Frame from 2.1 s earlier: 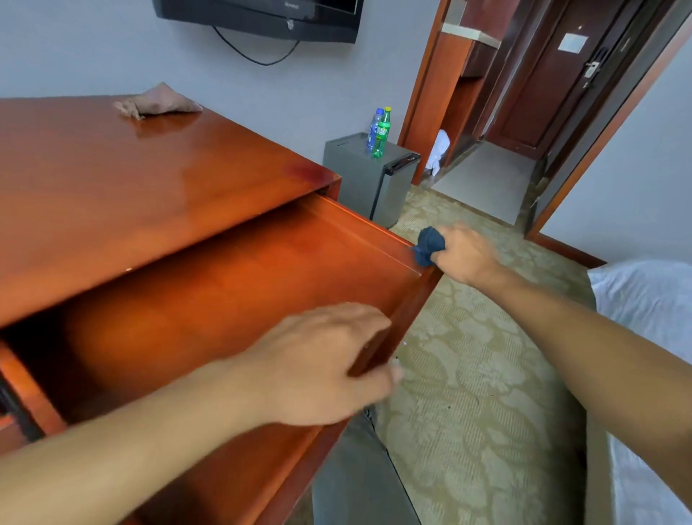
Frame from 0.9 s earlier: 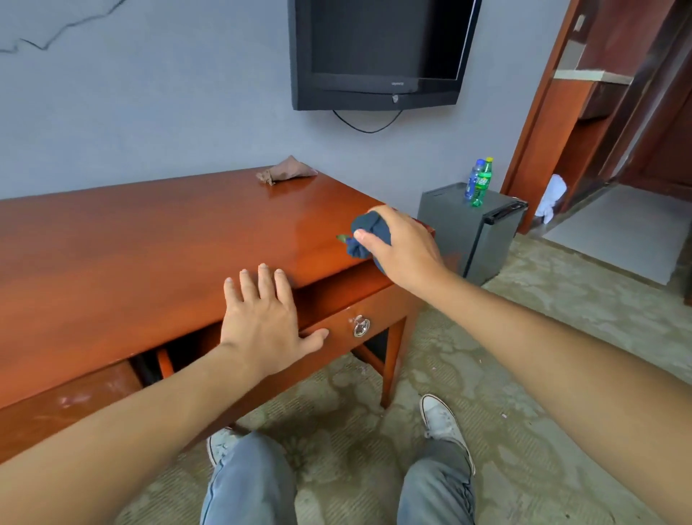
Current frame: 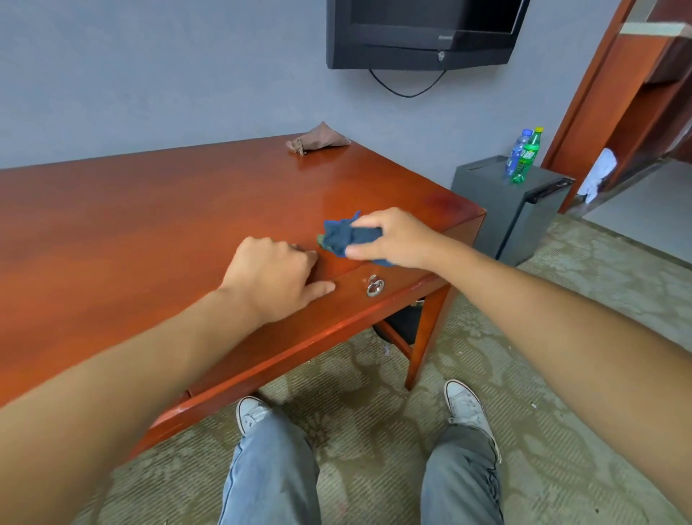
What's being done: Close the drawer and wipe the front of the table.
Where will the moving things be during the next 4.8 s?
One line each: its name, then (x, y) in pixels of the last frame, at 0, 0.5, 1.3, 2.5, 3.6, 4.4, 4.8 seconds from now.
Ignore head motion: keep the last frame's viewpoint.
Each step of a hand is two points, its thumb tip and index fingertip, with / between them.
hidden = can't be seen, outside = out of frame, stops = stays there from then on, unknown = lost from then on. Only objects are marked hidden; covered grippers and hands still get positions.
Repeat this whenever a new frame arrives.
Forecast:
blue cleaning cloth: (346, 236) (371, 307) (383, 308) (458, 288) (418, 292) (318, 270) (274, 331)
left hand: (335, 280)/(311, 255) (309, 246)/(326, 248) (338, 256)/(348, 240) (406, 229)/(414, 215) (405, 229)/(411, 215) (120, 307)/(143, 278) (119, 305)/(141, 273)
right hand: (347, 255)/(343, 240) (372, 298)/(383, 293) (404, 323)/(398, 311) (467, 262)/(466, 256) (415, 265)/(410, 289) (315, 275)/(315, 291) (252, 353)/(258, 332)

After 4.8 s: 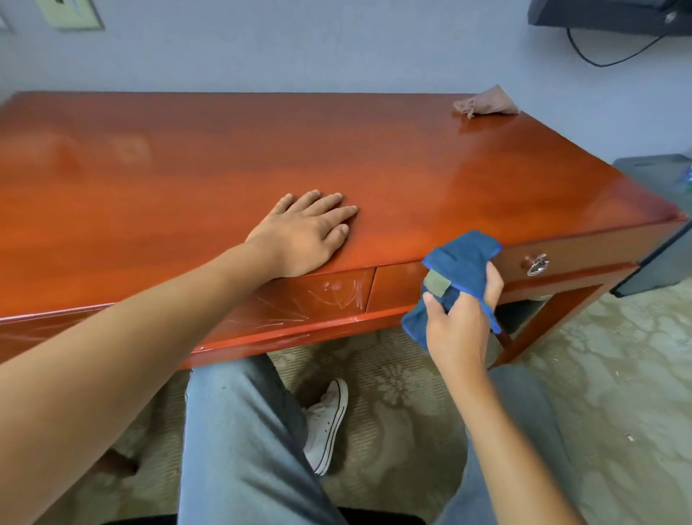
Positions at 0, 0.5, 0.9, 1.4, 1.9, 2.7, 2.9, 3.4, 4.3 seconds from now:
blue cleaning cloth: (454, 279) (400, 323) (408, 322) (343, 354) (249, 376) (139, 382) (33, 398) outside outside
left hand: (346, 223)/(354, 202) (345, 223)/(354, 202) (345, 221)/(353, 201) (345, 220)/(353, 201) (320, 229)/(336, 218) (69, 257)/(94, 222) stops
right hand: (428, 292)/(438, 276) (398, 302)/(418, 310) (387, 349)/(406, 314) (344, 370)/(345, 323) (243, 399)/(247, 344) (142, 422)/(128, 365) (41, 444)/(19, 390) outside outside

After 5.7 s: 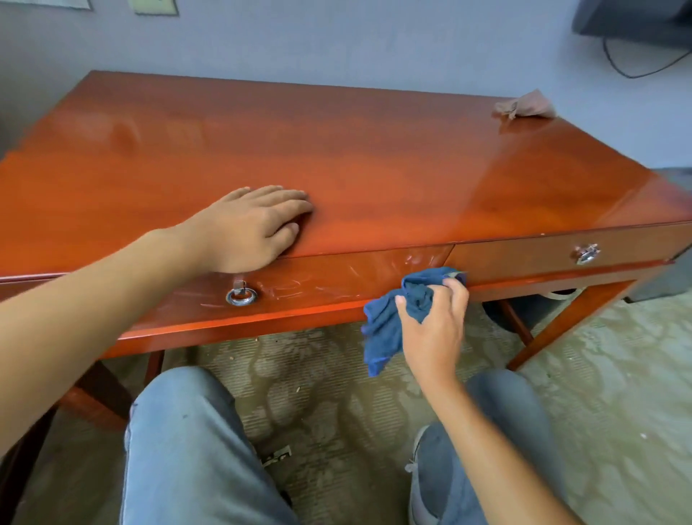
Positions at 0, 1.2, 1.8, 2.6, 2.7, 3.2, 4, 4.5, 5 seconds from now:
blue cleaning cloth: (400, 310) (368, 309) (389, 290) (399, 277) (352, 306) (348, 312) (353, 300) (310, 318) (286, 335)
left hand: (299, 225)/(311, 205) (358, 217)/(365, 193) (359, 216)/(366, 193) (358, 217)/(364, 192) (358, 217)/(364, 193) (358, 216)/(364, 192) (358, 217)/(364, 193) (357, 216)/(364, 195) (337, 215)/(353, 202)
right hand: (399, 300)/(417, 296) (357, 317)/(356, 293) (398, 293)/(387, 276) (387, 278)/(397, 268) (351, 314)/(349, 294) (348, 306)/(346, 295) (362, 292)/(358, 267) (324, 303)/(312, 290) (302, 313)/(285, 301)

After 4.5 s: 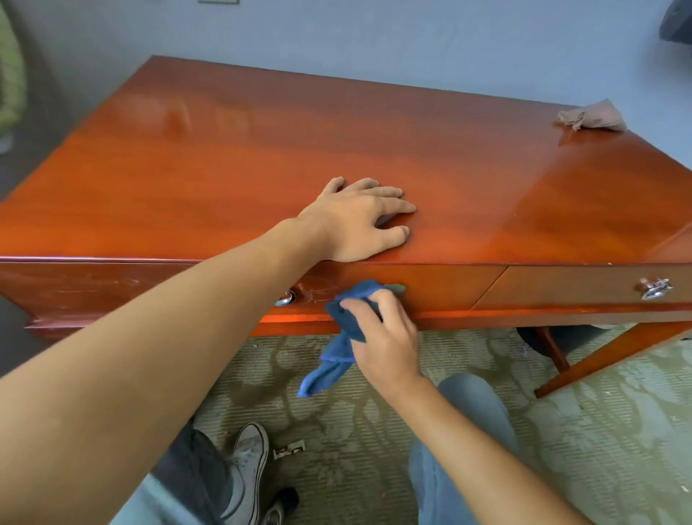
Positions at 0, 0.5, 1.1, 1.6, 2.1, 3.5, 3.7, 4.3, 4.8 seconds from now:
blue cleaning cloth: (346, 325) (320, 339) (320, 314) (325, 324) (283, 300) (193, 304) (162, 347) (195, 328) (188, 326)
left hand: (408, 226)/(415, 202) (386, 222)/(403, 209) (295, 220)/(305, 193) (296, 219)/(305, 193) (269, 206)/(286, 197) (254, 211)/(280, 205) (175, 220)/(211, 210) (118, 219)/(154, 197) (119, 220)/(154, 197)
right hand: (361, 310)/(351, 296) (338, 318)/(323, 305) (324, 305)/(318, 303) (329, 315)/(321, 306) (294, 282)/(280, 269) (202, 306)/(198, 287) (201, 311)/(196, 297) (223, 311)/(225, 300) (205, 307)/(211, 293)

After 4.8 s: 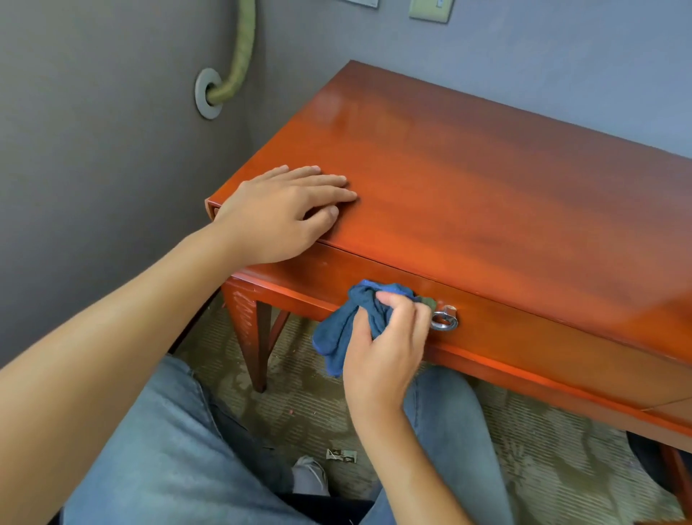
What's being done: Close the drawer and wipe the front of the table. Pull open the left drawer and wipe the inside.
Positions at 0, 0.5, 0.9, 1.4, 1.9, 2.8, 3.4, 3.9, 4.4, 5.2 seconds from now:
blue cleaning cloth: (351, 319) (308, 311) (318, 272) (293, 280) (350, 290) (231, 235) (380, 275) (370, 281) (540, 321) (547, 315)
left hand: (335, 207)/(357, 192) (249, 294)/(270, 283) (329, 314)/(329, 261) (260, 246)/(267, 264) (309, 246)/(309, 268) (224, 151)/(193, 169) (359, 220)/(349, 240) (376, 215)/(346, 239) (504, 306)/(513, 291) (441, 313)/(423, 319)
right hand: (370, 307)/(381, 296) (318, 320)/(311, 296) (343, 266)/(317, 263) (335, 182)/(335, 177) (338, 186)/(339, 180) (334, 179)/(337, 175) (361, 185)/(354, 175) (401, 292)/(367, 205) (552, 289)/(575, 283) (519, 338)/(534, 261)

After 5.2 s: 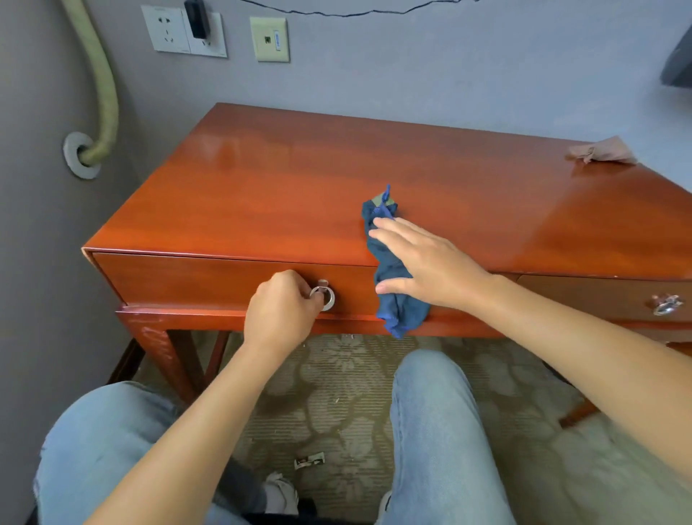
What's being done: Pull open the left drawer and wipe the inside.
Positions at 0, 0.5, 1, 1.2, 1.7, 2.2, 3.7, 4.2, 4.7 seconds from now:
blue cleaning cloth: (391, 265) (413, 265) (399, 268) (389, 259) (266, 313) (162, 308) (183, 317) (44, 465) (127, 307)
wooden drawer with ring pull: (322, 290) (313, 305) (314, 338) (322, 373) (321, 410) (285, 396) (294, 379) (300, 355) (270, 388)
left hand: (318, 287)/(306, 297) (312, 316)/(303, 325) (303, 363)/(261, 393) (300, 428)/(249, 450) (83, 444)/(89, 453) outside/(14, 432) outside/(29, 406) outside/(40, 423) outside/(10, 442)
right hand: (377, 288)/(374, 229) (398, 231)/(405, 221) (401, 284)/(389, 217) (384, 265)/(391, 223) (259, 313)/(256, 261) (175, 332)/(155, 298) (161, 270)/(181, 260) (27, 484)/(19, 426) (131, 309)/(136, 280)

